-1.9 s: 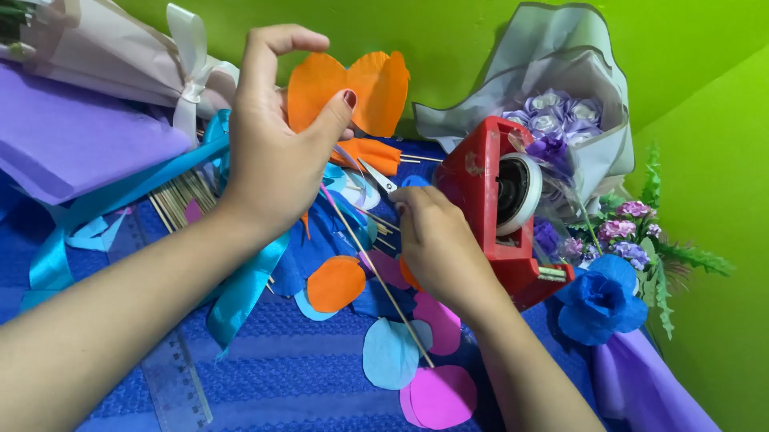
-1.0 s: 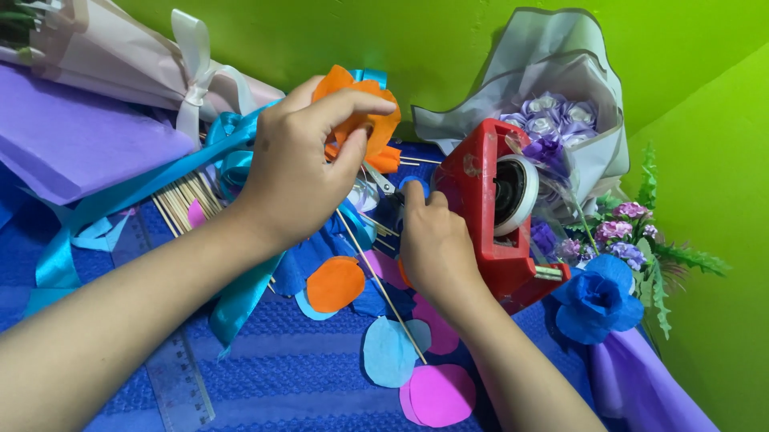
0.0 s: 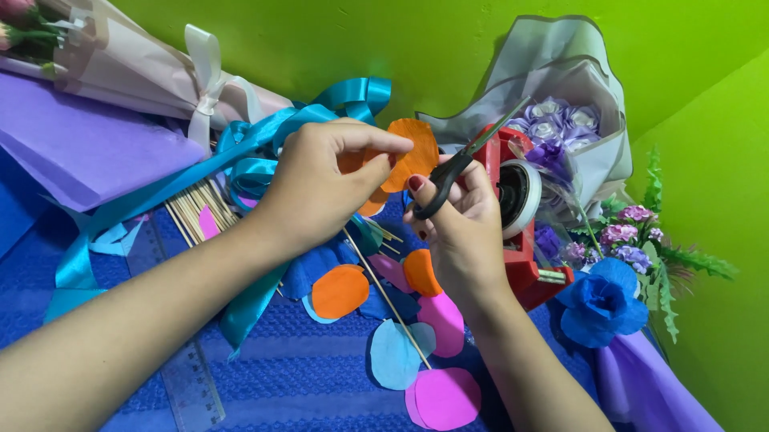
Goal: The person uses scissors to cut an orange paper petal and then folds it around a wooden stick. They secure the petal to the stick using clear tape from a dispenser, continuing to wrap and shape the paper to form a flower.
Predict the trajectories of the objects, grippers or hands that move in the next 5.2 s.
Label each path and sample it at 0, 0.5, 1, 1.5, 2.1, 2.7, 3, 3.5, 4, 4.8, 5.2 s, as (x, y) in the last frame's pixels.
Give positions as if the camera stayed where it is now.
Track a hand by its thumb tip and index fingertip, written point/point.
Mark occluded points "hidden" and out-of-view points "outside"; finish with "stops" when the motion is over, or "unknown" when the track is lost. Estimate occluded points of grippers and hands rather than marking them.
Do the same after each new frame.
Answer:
black-handled scissors: (459, 163) (452, 154) (428, 163) (424, 175) (400, 211) (393, 215) (392, 217) (387, 219) (380, 216) (417, 188) (402, 205)
orange paper petal: (402, 156) (375, 155) (346, 131) (338, 115) (354, 150) (356, 161) (351, 164) (346, 162) (335, 164) (314, 112) (315, 134)
left hand: (387, 156)/(411, 146) (361, 156)/(407, 122) (330, 164)/(368, 91) (306, 150)/(370, 73) (312, 194)/(393, 108) (292, 197)/(406, 114) (288, 201)/(405, 117) (279, 199)/(400, 111) (270, 195)/(392, 112) (299, 111)/(333, 77) (298, 146)/(349, 117)
right hand: (422, 183)/(439, 164) (422, 173)/(425, 154) (405, 180)/(403, 165) (426, 217)/(397, 156) (416, 242)/(365, 200) (416, 253)/(373, 202) (416, 256)/(374, 205) (410, 258)/(376, 208) (403, 254)/(376, 209) (410, 226)/(387, 181) (416, 257)/(369, 195)

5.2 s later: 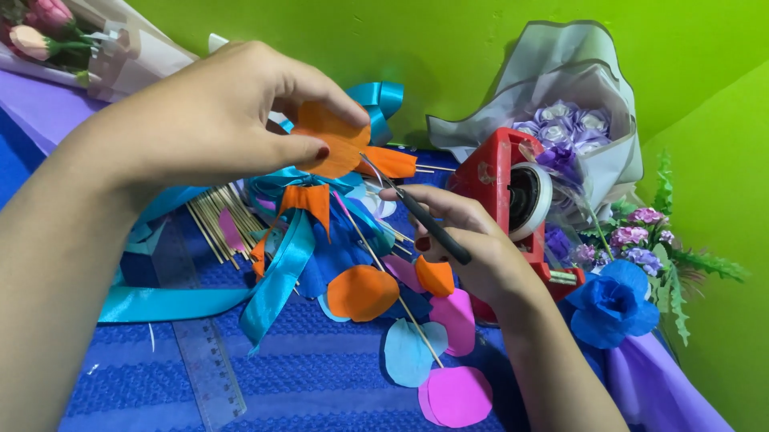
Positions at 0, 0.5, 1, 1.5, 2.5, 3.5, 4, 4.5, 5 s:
black-handled scissors: (416, 208) (410, 219) (410, 218) (408, 218) (399, 220) (397, 222) (398, 223) (395, 225) (391, 237)
orange paper petal: (334, 139) (344, 175) (344, 172) (344, 173) (340, 171) (357, 184) (357, 183) (360, 186) (346, 165)
left hand: (318, 152)/(367, 123) (332, 192)/(377, 177) (332, 189)/(379, 172) (335, 193)/(380, 174) (325, 190)/(372, 173) (341, 207)/(388, 190) (340, 213)/(389, 194) (340, 215)/(390, 198) (319, 201)/(372, 186)
right hand: (430, 258)/(384, 197) (440, 249)/(385, 206) (442, 251)/(386, 205) (432, 252)/(388, 204) (422, 253)/(393, 210) (425, 263)/(386, 212) (419, 256)/(389, 211) (416, 258)/(387, 215) (409, 270)/(379, 224)

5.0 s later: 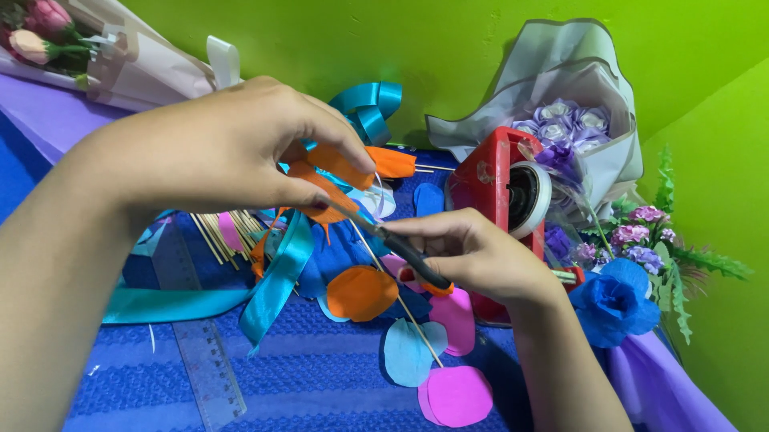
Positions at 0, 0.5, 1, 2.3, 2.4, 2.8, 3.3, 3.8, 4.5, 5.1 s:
black-handled scissors: (389, 238) (406, 241) (389, 239) stops
orange paper petal: (344, 166) (331, 174) (337, 201) (355, 235) (354, 237) (358, 115) (344, 93) (348, 83) (351, 74) (357, 65)
pink-tipped wooden stick: (389, 280) (389, 280) (387, 278) (389, 285) (388, 283) (401, 167) (371, 178) (376, 168) (376, 153) (382, 137)
half-round orange paper piece: (327, 204) (297, 239) stops
left hand: (317, 202)/(370, 186) (313, 173)/(343, 181) (323, 206)/(349, 195) (344, 232)/(357, 217) (347, 228)/(356, 218) (340, 120)/(347, 108) (351, 114)/(357, 87) (346, 97)/(347, 82) (351, 91)/(359, 72) (323, 71)/(351, 65)
right hand: (408, 270)/(378, 225) (433, 263)/(433, 245) (380, 267)/(415, 284) (378, 274)/(388, 269) (403, 306)/(415, 283) (411, 234)/(410, 228) (388, 243)/(379, 221) (393, 235)/(382, 211) (391, 229)/(383, 196) (396, 217)/(392, 187)

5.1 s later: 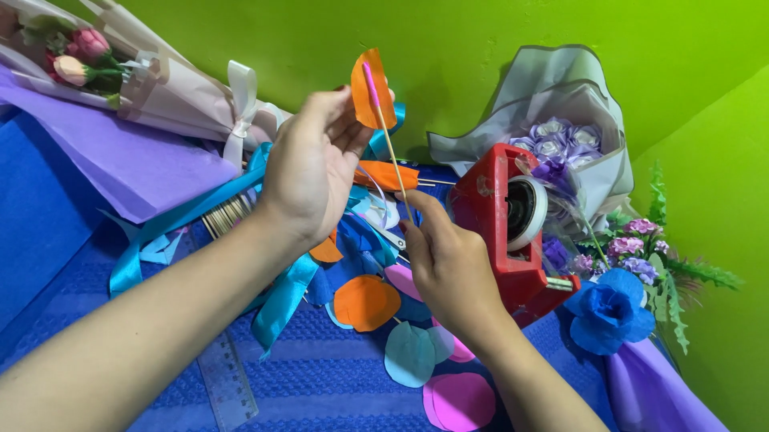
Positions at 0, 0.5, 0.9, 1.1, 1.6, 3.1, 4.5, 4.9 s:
orange paper petal: (371, 90) (395, 63) (390, 66) (378, 71) (341, 111) (388, 212) (437, 212) (437, 224)
pink-tipped wooden stick: (392, 154) (409, 137) (408, 150) (406, 160) (405, 175) (458, 284) (577, 236) (597, 240)
left hand: (341, 95)/(365, 90) (386, 97)/(398, 55) (394, 104)/(403, 69) (393, 116)/(394, 63) (363, 143)/(379, 103) (401, 224)/(421, 229) (468, 215)/(492, 197) (468, 231)/(498, 200)
right hand: (404, 227)/(400, 200) (421, 218)/(414, 184) (425, 222)/(413, 183) (430, 223)/(412, 187) (449, 213)/(425, 187) (565, 272)/(559, 276) (525, 248)/(523, 231) (523, 234)/(513, 215)

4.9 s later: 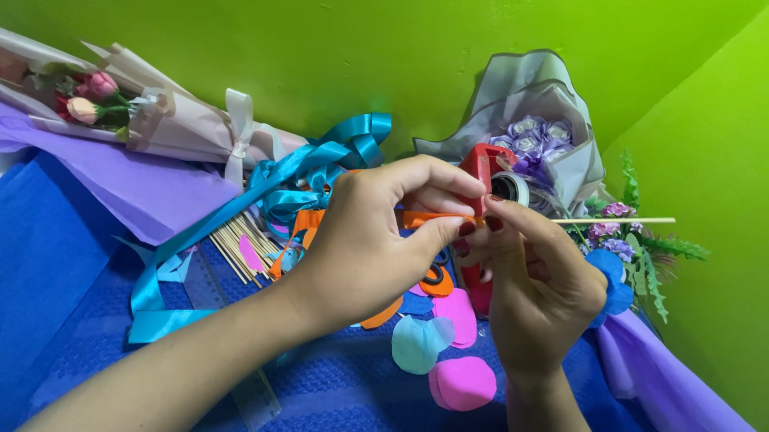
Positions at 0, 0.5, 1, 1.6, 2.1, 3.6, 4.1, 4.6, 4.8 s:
orange paper petal: (430, 220) (434, 217) (446, 224) (463, 232) hidden (474, 212) (463, 215) (458, 209) (465, 214)
pink-tipped wooden stick: (562, 221) (563, 211) (589, 211) (554, 210) (575, 211) (579, 202) (490, 224) hidden hidden
left hand: (457, 223)/(479, 195) (461, 216)/(476, 187) (456, 231)/(500, 224) (467, 262)/(467, 260) (445, 199)/(492, 203) (466, 202)/(446, 215) (457, 186)/(446, 213) (443, 181)/(457, 171) (457, 194)/(438, 198)
right hand: (503, 222)/(494, 206) (500, 233)/(505, 215) (499, 224)/(516, 222) (481, 243)/(481, 226) (479, 230)/(512, 217) (489, 216)/(492, 197) (502, 218)/(483, 218) (469, 241)/(454, 231) (468, 238)/(462, 224)

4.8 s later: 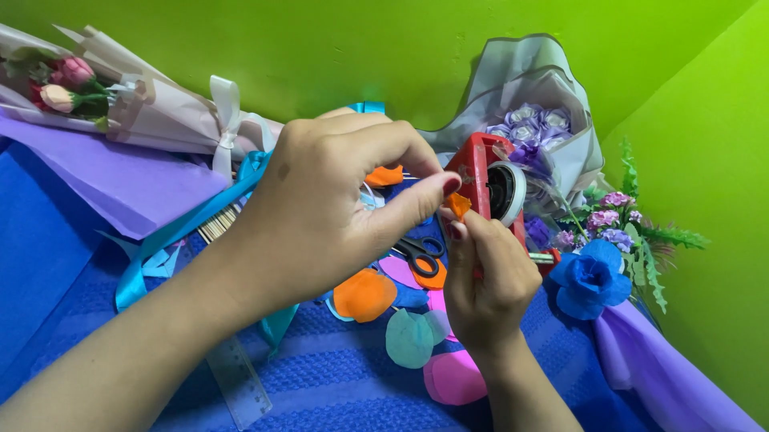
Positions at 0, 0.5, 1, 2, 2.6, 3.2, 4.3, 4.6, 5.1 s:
orange paper petal: (458, 204) (436, 196) (437, 182) (429, 183) (430, 182) (422, 180) (388, 188) (385, 193) (362, 200)
pink-tipped wooden stick: hidden hidden (449, 198) (438, 197) (443, 191) (436, 197) (404, 208) (399, 214) (383, 223)
half-round orange paper piece: (300, 234) (300, 234) (300, 234) (300, 234) (300, 234) (300, 234) (342, 255) (353, 248) (353, 248)
left hand: (446, 181)/(427, 186) (419, 198)/(410, 170) (414, 185)/(421, 156) (414, 180)/(429, 145) (414, 169)/(417, 154) (413, 172)/(425, 152) (324, 235)/(320, 234) (336, 215)/(332, 213) (298, 243)/(301, 238)
right hand: (461, 229)/(455, 215) (449, 221)/(445, 208) (454, 216)/(454, 200) (444, 218)/(434, 205) (445, 215)/(437, 202) (440, 218)/(438, 208) (411, 224)/(405, 212) (406, 228)/(398, 214) (389, 236)/(380, 225)

